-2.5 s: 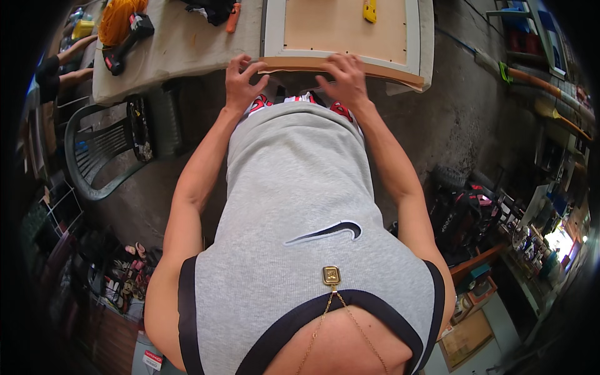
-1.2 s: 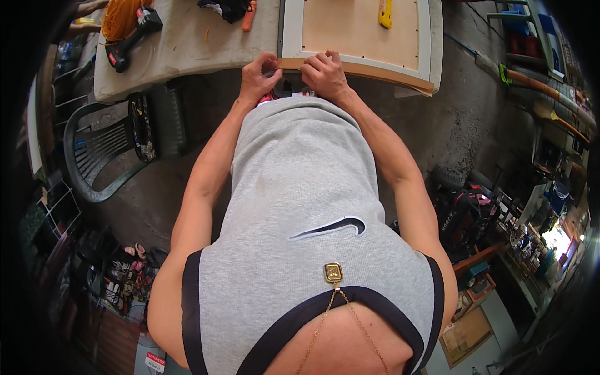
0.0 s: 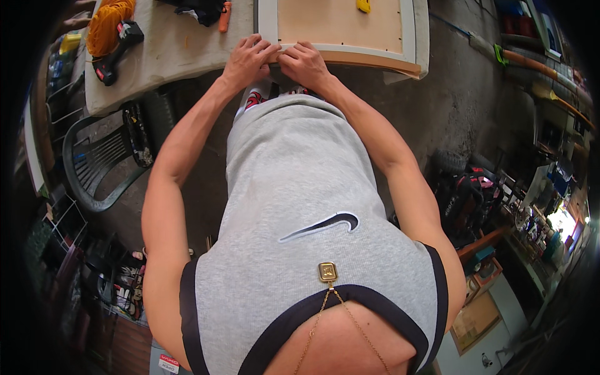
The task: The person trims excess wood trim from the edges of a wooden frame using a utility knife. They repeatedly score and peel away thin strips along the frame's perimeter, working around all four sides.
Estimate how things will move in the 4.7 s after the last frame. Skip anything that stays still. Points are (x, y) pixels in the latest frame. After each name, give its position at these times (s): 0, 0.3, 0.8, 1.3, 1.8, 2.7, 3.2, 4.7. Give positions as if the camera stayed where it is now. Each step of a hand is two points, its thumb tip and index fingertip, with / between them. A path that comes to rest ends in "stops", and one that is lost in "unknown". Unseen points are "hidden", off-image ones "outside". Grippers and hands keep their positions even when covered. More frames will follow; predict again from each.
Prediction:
left hand: (262, 65)/(277, 47) (260, 66)/(278, 47) (262, 74)/(284, 45) (309, 86)/(315, 64) (334, 96)/(343, 65) (363, 96)/(383, 71) (293, 99)/(298, 67) (250, 67)/(247, 66)
right hand: (283, 65)/(283, 61) (283, 66)/(284, 63) (294, 70)/(296, 63) (339, 75)/(339, 65) (356, 85)/(357, 68) (394, 92)/(397, 73) (401, 91)/(400, 74) (321, 57)/(324, 50)

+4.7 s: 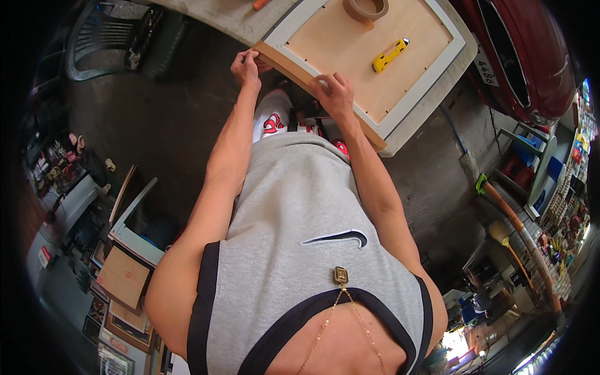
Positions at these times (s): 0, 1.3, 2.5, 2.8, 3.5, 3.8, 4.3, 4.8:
left hand: (255, 51)/(254, 49) (366, 131)/(352, 121) (374, 135)/(362, 128) (375, 136)/(365, 132) (368, 130)/(364, 132) (371, 133)/(365, 133) (364, 127)/(360, 129) (376, 140)/(365, 134)
right hand: (312, 84)/(319, 80) (312, 75)/(313, 69) stops

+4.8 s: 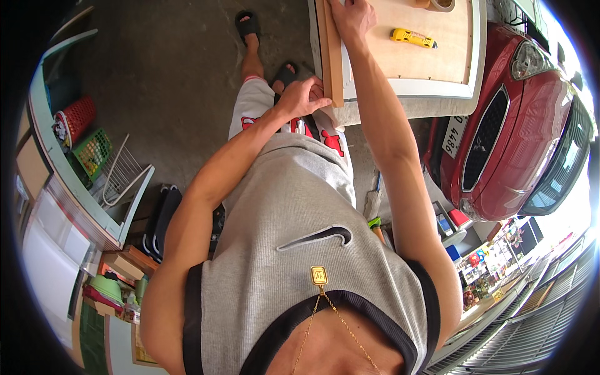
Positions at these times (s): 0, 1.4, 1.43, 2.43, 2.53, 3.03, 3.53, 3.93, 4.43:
yellow utility knife: (413, 38) (413, 38) (413, 38) (404, 36) (395, 21) outside outside outside outside
left hand: (328, 101)/(321, 89) outside outside outside outside outside outside outside outside
right hand: outside (335, 14)/(341, 14) (337, 15)/(343, 15) (395, 32)/(419, 34) (386, 18)/(406, 17) outside outside outside outside

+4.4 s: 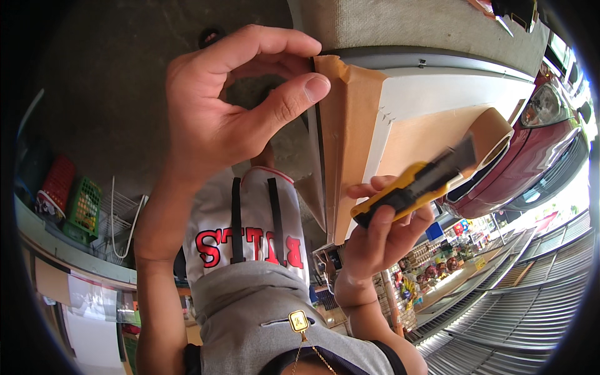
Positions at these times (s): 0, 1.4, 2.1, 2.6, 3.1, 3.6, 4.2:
yellow utility knife: (412, 187) (338, 239) (323, 191) (325, 187) (325, 189) (334, 191) (338, 193)
left hand: (305, 80)/(310, 45) (292, 192)/(281, 166) (269, 86)/(267, 56) (283, 103)/(278, 71) (297, 108)/(288, 78) (315, 129)/(301, 77) (318, 121)/(303, 72)
right hand: (382, 209)/(409, 183) (327, 235)/(340, 221) (312, 190)/(327, 173) (315, 185)/(328, 168) (320, 192)/(331, 170) (327, 194)/(340, 173) (328, 186)/(342, 172)

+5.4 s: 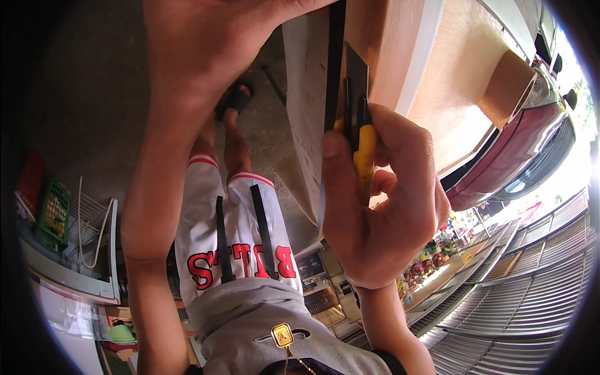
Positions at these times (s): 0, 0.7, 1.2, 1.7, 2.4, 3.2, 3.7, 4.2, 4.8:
yellow utility knife: (358, 133) (354, 148) (348, 159) (344, 169) (334, 182) (325, 195) (322, 202) (316, 209) (316, 215)
left hand: outside outside outside (172, 57)/(305, 54) (172, 141)/(308, 121) (193, 167)/(303, 138) (198, 174)/(303, 155) (213, 186)/(303, 159) (221, 196)/(303, 174)
right hand: (334, 135)/(359, 109) (330, 149)/(356, 127) (328, 158)/(350, 138) (322, 168)/(345, 149) (314, 184)/(337, 166) (308, 196)/(328, 181) (305, 204)/(324, 190) (301, 210)/(319, 197) (301, 217)/(317, 204)

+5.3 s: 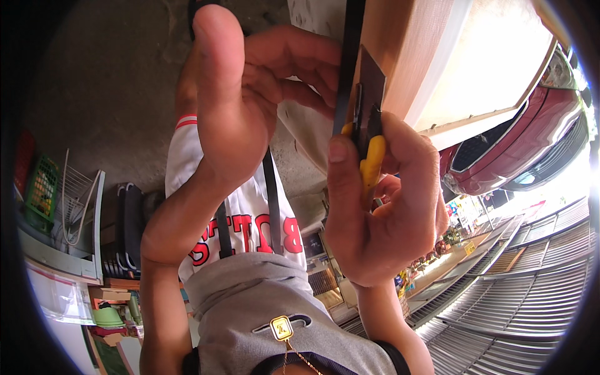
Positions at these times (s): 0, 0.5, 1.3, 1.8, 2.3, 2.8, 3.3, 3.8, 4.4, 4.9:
yellow utility knife: (367, 137) (362, 155) (376, 196) (355, 172) (342, 156) (350, 156) (353, 152) (358, 151) stops
left hand: (138, 52)/(311, 47) (133, 55)/(316, 40) (293, 65)/(314, 37) (284, 113)/(300, 82) outside (278, 314)/(263, 324) outside unknown
right hand: (335, 138)/(372, 116) (335, 159)/(367, 133) (343, 193)/(386, 174) (331, 178)/(365, 151) (318, 161)/(352, 129) (334, 164)/(363, 129) (335, 161)/(365, 128) (336, 158)/(370, 126) (338, 162)/(373, 126) (338, 163)/(369, 130)

